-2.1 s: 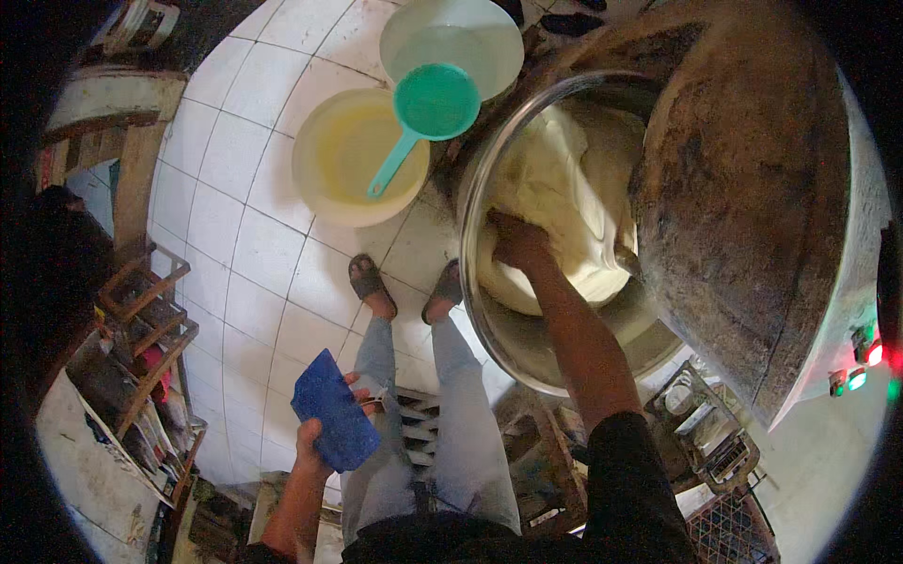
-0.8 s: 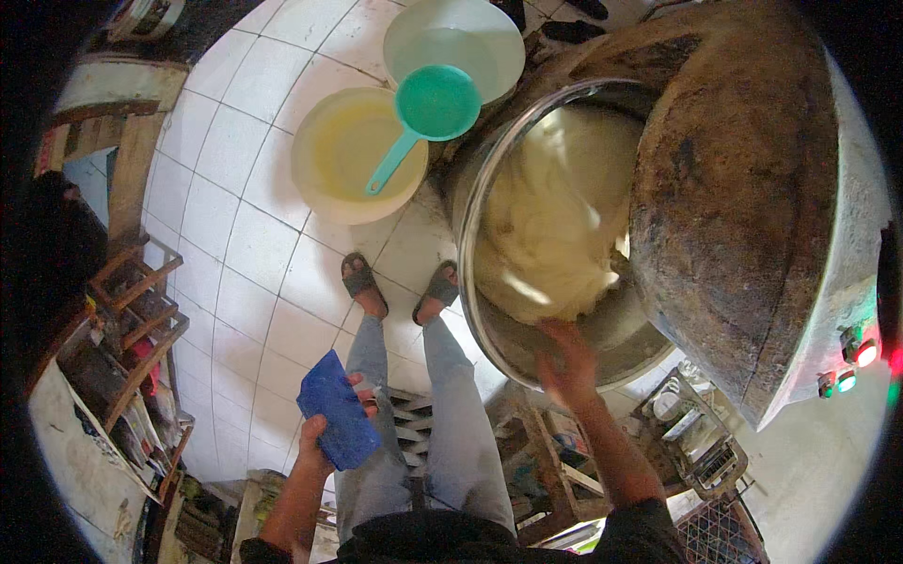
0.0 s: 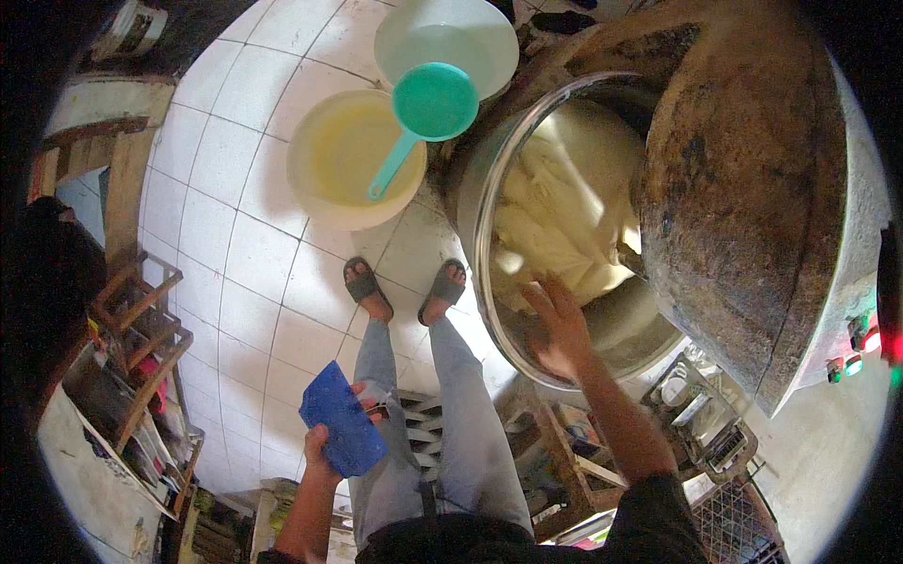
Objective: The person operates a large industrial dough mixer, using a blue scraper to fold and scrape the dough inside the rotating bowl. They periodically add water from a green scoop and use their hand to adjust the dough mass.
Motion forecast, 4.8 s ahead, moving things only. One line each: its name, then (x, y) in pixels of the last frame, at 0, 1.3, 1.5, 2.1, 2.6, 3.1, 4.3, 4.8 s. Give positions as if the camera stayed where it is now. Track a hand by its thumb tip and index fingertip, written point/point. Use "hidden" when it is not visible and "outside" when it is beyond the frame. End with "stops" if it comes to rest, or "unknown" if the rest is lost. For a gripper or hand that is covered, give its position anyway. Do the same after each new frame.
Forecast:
blue plastic dough scraper: (343, 420) (359, 418) (357, 415) (341, 414) (349, 410) (369, 419) hidden hidden
left hand: (321, 428)/(353, 384) (338, 426)/(368, 382) (335, 420)/(367, 377) (318, 423)/(348, 378) (323, 423)/(352, 372) (362, 454)/(374, 373) unknown
right hand: (540, 326)/(532, 284) (560, 342)/(568, 307) (535, 303)/(524, 270) (556, 346)/(567, 314) (505, 252)/(516, 251) (606, 430)/(596, 425) unknown

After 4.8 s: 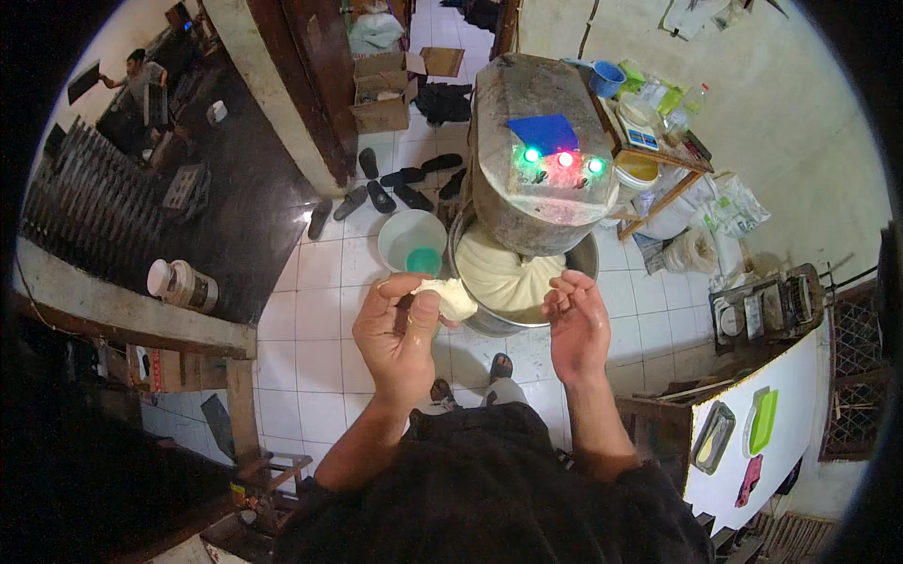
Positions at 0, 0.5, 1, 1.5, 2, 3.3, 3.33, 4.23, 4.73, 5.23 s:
green plastic water scoop: (423, 262) (423, 262) (423, 262) (423, 262) (423, 262) (423, 262) (423, 262) (419, 261) (515, 280) (558, 290)
small piece of dough: (449, 298) (501, 327) (527, 321) (545, 300) (508, 321) hidden hidden hidden hidden hidden
left hand: (436, 297)/(435, 285) (490, 311)/(483, 325) (466, 284)/(476, 300) (520, 292)/(515, 274) (485, 330)/(488, 322) (449, 438)/(450, 443) (448, 442)/(452, 447) (357, 457)/(354, 457) (357, 439)/(354, 439) (359, 449)/(356, 448)
right hand: (581, 291)/(568, 278) (521, 333)/(509, 326) (597, 261)/(567, 287) (588, 271)/(545, 277) (526, 333)/(527, 319) (503, 308)/(505, 298) (507, 310)/(509, 303) (422, 294)/(425, 301) (508, 328)/(508, 332) (546, 334)/(548, 337)

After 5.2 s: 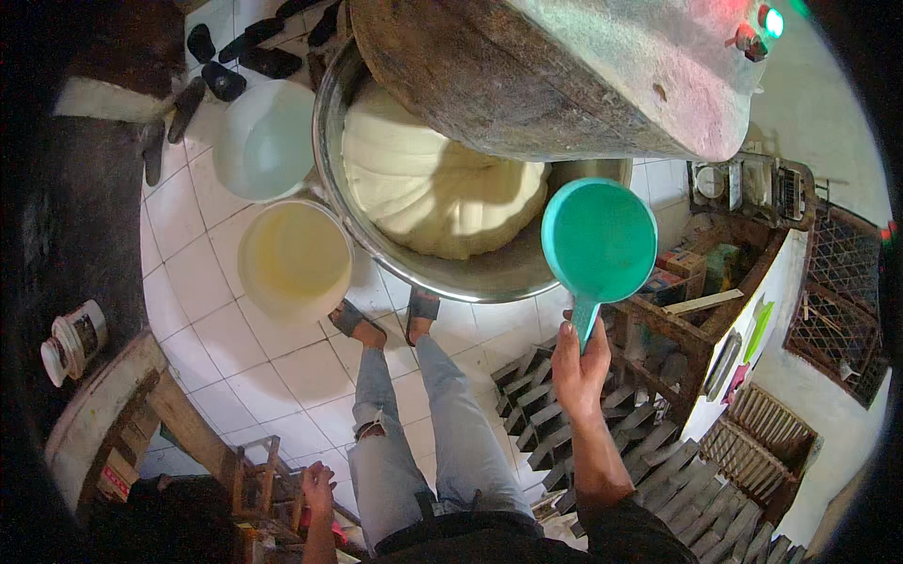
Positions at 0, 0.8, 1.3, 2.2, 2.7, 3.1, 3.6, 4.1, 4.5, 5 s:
green plastic water scoop: (598, 245) (615, 226) (613, 226) (622, 228) (634, 225) (649, 226) (663, 223) (665, 219) (531, 280) (295, 199)
left hand: (324, 470)/(320, 464) (340, 468)/(333, 462) (335, 465)/(329, 458) (336, 466)/(329, 460) (338, 465)/(331, 460) (339, 464)/(332, 459) (344, 461)/(338, 456) (349, 459)/(342, 454) (337, 449)/(330, 444) (289, 464)/(287, 459)
right hand: (568, 327)/(568, 323) (586, 308)/(593, 299) (582, 310)/(590, 302) (585, 312)/(593, 301) (594, 309)/(604, 294) (601, 308)/(615, 293) (611, 304)/(628, 285) (610, 295)/(639, 266) (501, 369)/(517, 346) (303, 259)/(321, 257)

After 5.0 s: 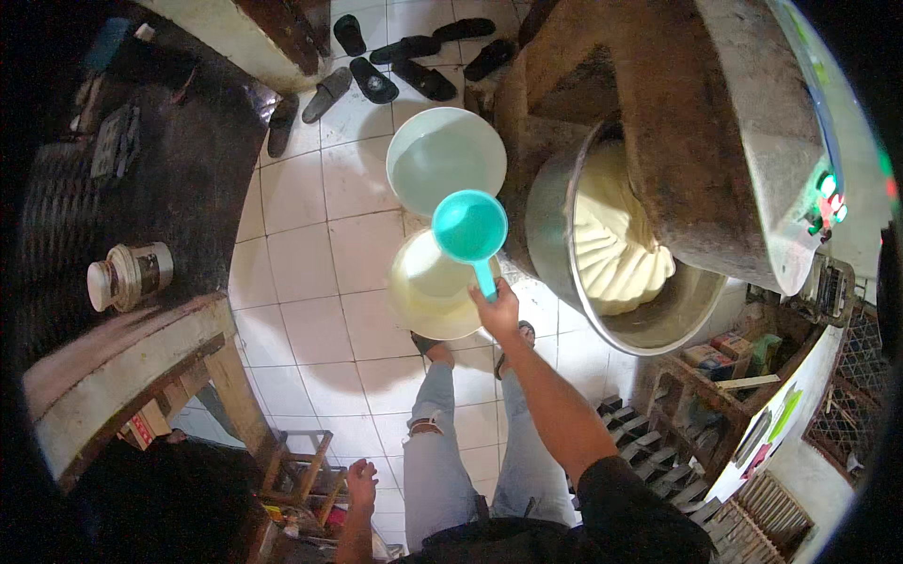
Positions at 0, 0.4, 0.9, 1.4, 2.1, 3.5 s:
green plastic water scoop: (470, 230) (485, 227) (490, 222) (461, 222) (454, 177) (454, 177)
left hand: (371, 464)/(367, 459) (357, 464)/(354, 459) (371, 462)/(365, 456) (388, 468)/(381, 462) (385, 453)/(380, 447) (429, 420)/(412, 404)
right hand: (475, 286)/(488, 288) (476, 277)/(488, 282) (487, 279)/(500, 274) (479, 283)/(494, 268) (478, 296)/(492, 275) (799, 271)/(830, 241)

